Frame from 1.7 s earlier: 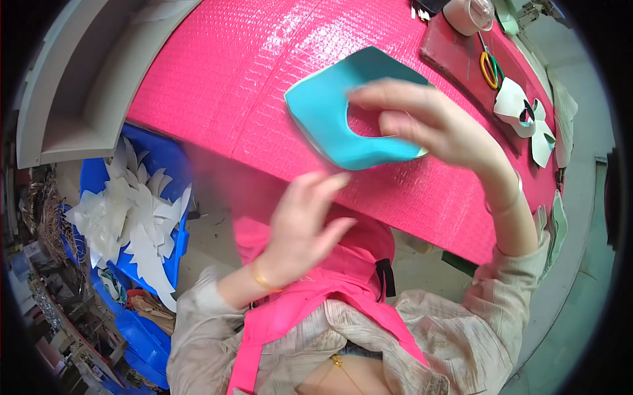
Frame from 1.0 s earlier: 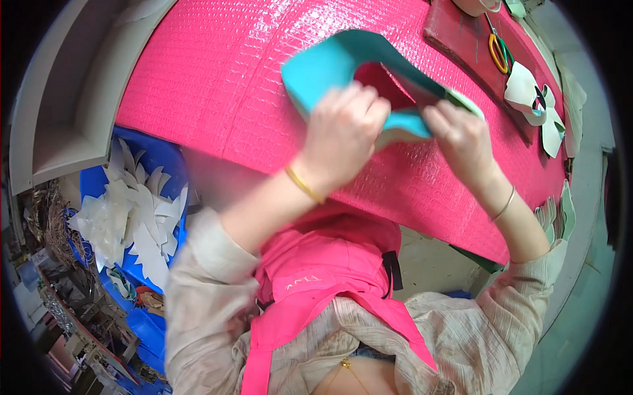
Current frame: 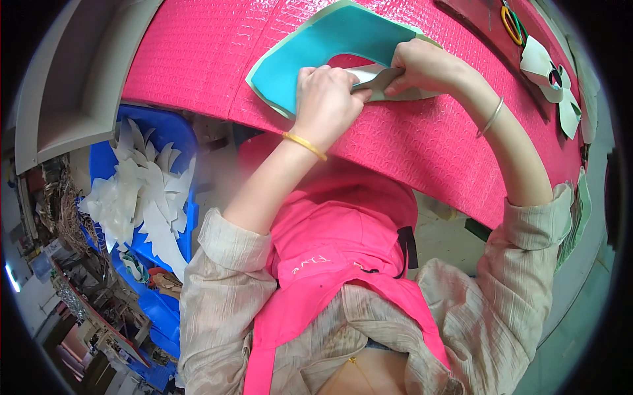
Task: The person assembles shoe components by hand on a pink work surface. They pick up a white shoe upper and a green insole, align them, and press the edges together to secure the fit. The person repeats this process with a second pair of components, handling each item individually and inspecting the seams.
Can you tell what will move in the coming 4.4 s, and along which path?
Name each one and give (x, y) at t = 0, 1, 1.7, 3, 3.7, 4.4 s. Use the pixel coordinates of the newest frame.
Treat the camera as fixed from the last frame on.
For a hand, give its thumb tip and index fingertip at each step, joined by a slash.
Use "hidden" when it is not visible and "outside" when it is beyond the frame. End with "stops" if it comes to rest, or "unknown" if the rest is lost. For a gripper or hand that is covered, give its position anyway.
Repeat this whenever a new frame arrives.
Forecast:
mint green shoe upper with teal and white backing: (334, 44) (333, 65) (347, 66) (450, 54) (430, 52) (396, 54)
left hand: (366, 92)/(358, 81) (372, 124)/(378, 99) (408, 125)/(411, 97) (421, 105)/(421, 100) (439, 106)/(443, 89) (348, 128)/(345, 125)
right hand: (393, 94)/(400, 77) (390, 88)/(391, 70) (417, 78)/(417, 67) (456, 79)/(453, 74) (444, 72)/(440, 60) (415, 102)/(404, 86)

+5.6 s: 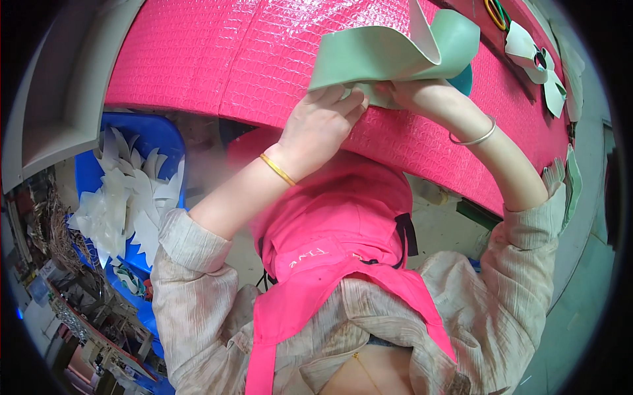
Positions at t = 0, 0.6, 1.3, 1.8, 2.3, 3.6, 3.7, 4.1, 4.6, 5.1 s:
mint green shoe upper with teal and white backing: (391, 57) (401, 54) (377, 53) (380, 48) (379, 48) (381, 41) (380, 39) (401, 49) (401, 70) (412, 71)
left hand: (350, 119)/(366, 101) (366, 122)/(382, 99) (374, 127)/(381, 97) (398, 123)/(402, 92) (409, 117)/(410, 87) (324, 105)/(320, 97) (319, 102)/(318, 92) (378, 142)/(386, 125) (389, 151)/(400, 115) (410, 156)/(419, 123)
right hand: (379, 76)/(381, 63) (410, 93)/(398, 70) (393, 76)/(385, 64) (403, 76)/(393, 62) (420, 73)/(403, 55) (363, 123)/(355, 75) (353, 117)/(348, 71) (439, 131)/(442, 127) (450, 156)/(450, 149) (451, 160)/(451, 153)

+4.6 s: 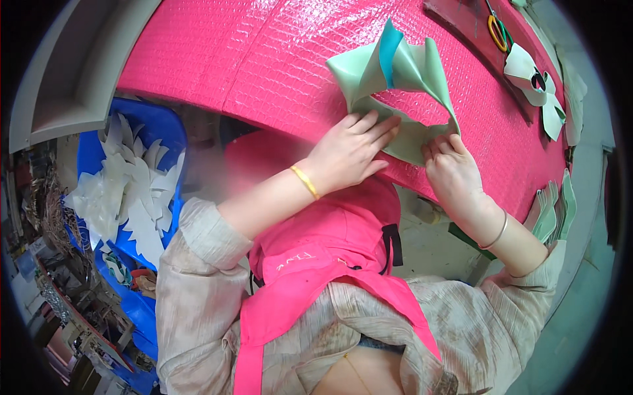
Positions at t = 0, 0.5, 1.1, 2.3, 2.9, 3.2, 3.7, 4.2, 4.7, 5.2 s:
mint green shoe upper with teal and white backing: (398, 84) (409, 85) (433, 76) (395, 92) (409, 103) (407, 107) (375, 119) (350, 108) (361, 118) (355, 129)
left hand: (380, 161)/(393, 126) (401, 167)/(412, 135) (413, 162)/(417, 142) (410, 49)/(391, 32) (387, 34)/(364, 27) (398, 97)/(383, 73) (334, 104)/(338, 90) (341, 189)/(322, 189) (350, 156)/(350, 125) (347, 148)/(349, 118)
right hand: (441, 170)/(441, 163) (441, 173)/(442, 167) (448, 166)/(443, 153) (412, 119)/(410, 109) (448, 122)/(455, 112) (429, 84)/(421, 76) (404, 100)/(393, 88) (391, 51)/(391, 47) (352, 100)/(338, 83) (342, 93)/(332, 80)

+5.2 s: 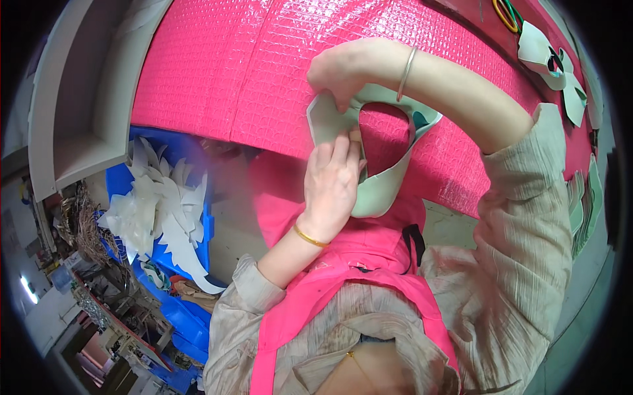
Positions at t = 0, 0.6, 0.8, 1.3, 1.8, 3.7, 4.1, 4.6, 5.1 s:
mint green shoe upper with teal and white backing: (364, 143) (376, 133) (377, 127) (386, 115) (410, 129) (415, 130) (418, 129) (423, 161) (400, 145)
left hand: (357, 164)/(355, 134) (359, 134)/(362, 105) (362, 130)/(365, 101) (374, 125)/(371, 99) (415, 176)/(416, 145) (404, 126)/(406, 117) (405, 122)/(406, 111) (444, 71)/(446, 69) (446, 85)/(444, 77)
right hand: (346, 107)/(335, 94) (363, 89)/(357, 73) (371, 87)/(365, 70) (386, 68)/(387, 70) (403, 100)/(394, 83) (435, 91)/(429, 79) (444, 123)/(448, 104) (451, 131)/(446, 124) (435, 132)/(434, 115)

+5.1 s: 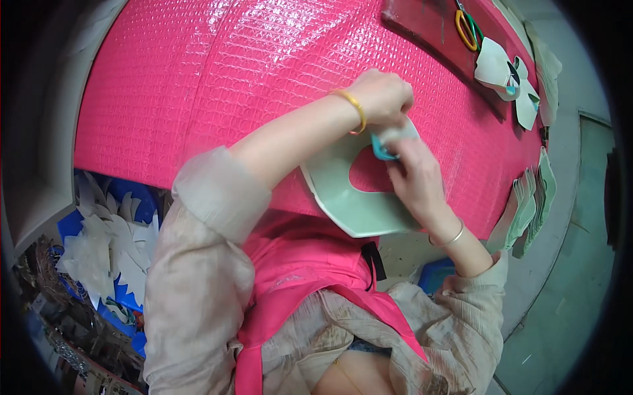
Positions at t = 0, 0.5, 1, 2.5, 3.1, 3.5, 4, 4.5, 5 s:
mint green shoe upper with teal and white backing: (354, 178) (364, 173) (370, 171) (377, 162) (375, 166) (370, 174) (354, 170) (371, 133) (352, 152)
left hand: (402, 113)/(400, 104) (352, 175)/(355, 148) (363, 158)/(365, 137) (378, 156)/(388, 133) (370, 161)/(386, 149) (372, 169)/(389, 151) (340, 130)/(348, 101) (416, 231)/(396, 230) (266, 181)/(284, 165)
right hand: (390, 163)/(389, 148) (375, 123)/(387, 114) (371, 116)/(382, 105) (401, 132)/(399, 99) (407, 192)/(398, 157) (403, 212)/(389, 185) (364, 172)/(361, 126) (410, 114)/(407, 80) (310, 184)/(299, 147)

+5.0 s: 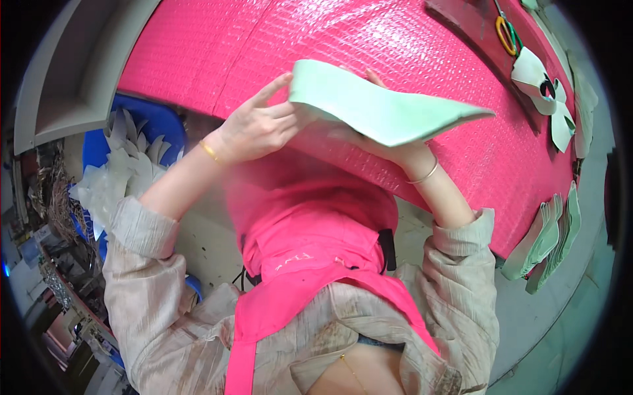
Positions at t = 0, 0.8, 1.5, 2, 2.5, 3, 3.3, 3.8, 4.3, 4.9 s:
mint green shoe upper with teal and white backing: (381, 109) (391, 107) (375, 78) (351, 35) (388, 31) (376, 60) (413, 108) (429, 103) (474, 119) (548, 228)
left hand: (294, 123)/(314, 111) (325, 114)/(326, 112) (399, 157)/(409, 112) outside outside/(370, 6) (372, 9)/(375, 16) (389, 26)/(374, 22) (397, 121)/(384, 130) (398, 226)/(407, 204) (425, 207)/(430, 199)
right hand: (336, 134)/(331, 94) (448, 103)/(440, 79) (450, 81)/(444, 57) (377, 79)/(378, 79) (360, 78)/(372, 96) (369, 173)/(378, 137) (463, 79)/(447, 68) (470, 60)/(454, 58) (482, 149)/(483, 137) (544, 225)/(534, 234)

